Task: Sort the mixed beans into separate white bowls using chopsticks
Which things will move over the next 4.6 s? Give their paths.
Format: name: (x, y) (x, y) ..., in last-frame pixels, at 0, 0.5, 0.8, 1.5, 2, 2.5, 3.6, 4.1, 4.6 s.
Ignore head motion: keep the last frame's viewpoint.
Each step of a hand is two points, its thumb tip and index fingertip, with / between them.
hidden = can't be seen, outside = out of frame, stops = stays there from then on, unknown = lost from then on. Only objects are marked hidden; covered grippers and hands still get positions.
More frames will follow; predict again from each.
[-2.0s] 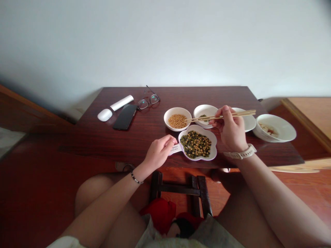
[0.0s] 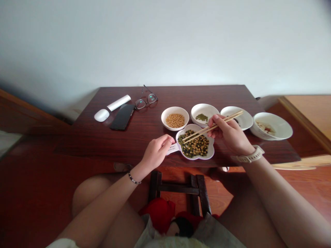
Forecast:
pair of wooden chopsticks: (213, 127) (212, 127) (212, 127) (214, 126) (220, 115) (218, 116) (210, 133) stops
right hand: (213, 115)/(210, 126) (213, 116)/(209, 127) (213, 115)/(209, 126) (216, 113)/(213, 123) (227, 103)/(222, 113) (223, 104)/(217, 115) (211, 120)/(207, 133) stops

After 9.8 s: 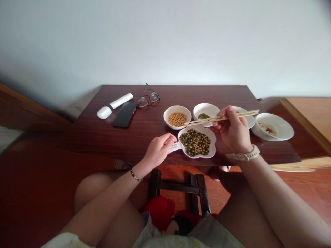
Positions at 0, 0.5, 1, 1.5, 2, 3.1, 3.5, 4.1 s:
pair of wooden chopsticks: (222, 118) (218, 116) (222, 119) (215, 131) (219, 129) (233, 125) (234, 123) (226, 118)
right hand: (228, 105)/(222, 116) (221, 105)/(215, 115) (227, 107)/(221, 118) (216, 120)/(213, 130) (222, 117)/(218, 127) (240, 112)/(233, 122) (242, 111)/(236, 120) (235, 105)/(229, 115)

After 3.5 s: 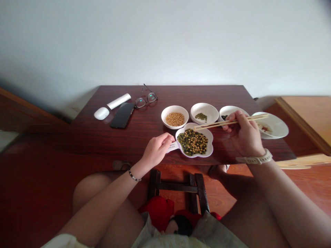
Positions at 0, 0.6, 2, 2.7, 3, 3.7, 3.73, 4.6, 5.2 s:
pair of wooden chopsticks: (230, 123) (222, 117) (226, 119) (228, 125) (222, 127) (214, 127) (214, 127) (216, 128) (218, 128)
right hand: (237, 110)/(232, 120) (230, 105)/(225, 115) (241, 105)/(224, 118) (236, 111)/(223, 124) (229, 114)/(219, 125) (219, 115)/(213, 125) (219, 115)/(213, 125) (219, 116)/(214, 126) (224, 116)/(218, 126)

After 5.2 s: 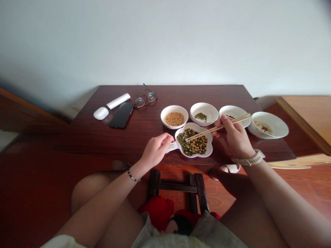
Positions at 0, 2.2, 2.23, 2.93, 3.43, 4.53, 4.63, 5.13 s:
pair of wooden chopsticks: (218, 127) hidden hidden (220, 121) (211, 123) (209, 124) (209, 124) (212, 123)

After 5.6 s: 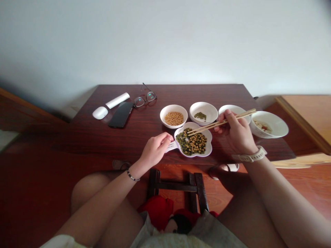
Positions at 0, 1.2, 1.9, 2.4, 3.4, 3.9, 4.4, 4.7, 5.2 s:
pair of wooden chopsticks: (221, 122) (213, 124) (215, 123) (271, 115) (214, 122) (215, 121) (217, 122) stops
right hand: (227, 109)/(221, 121) (216, 113)/(212, 123) (218, 111)/(214, 122) (278, 105)/(270, 113) (217, 109)/(213, 121) (216, 107)/(213, 120) (220, 110)/(214, 122) stops

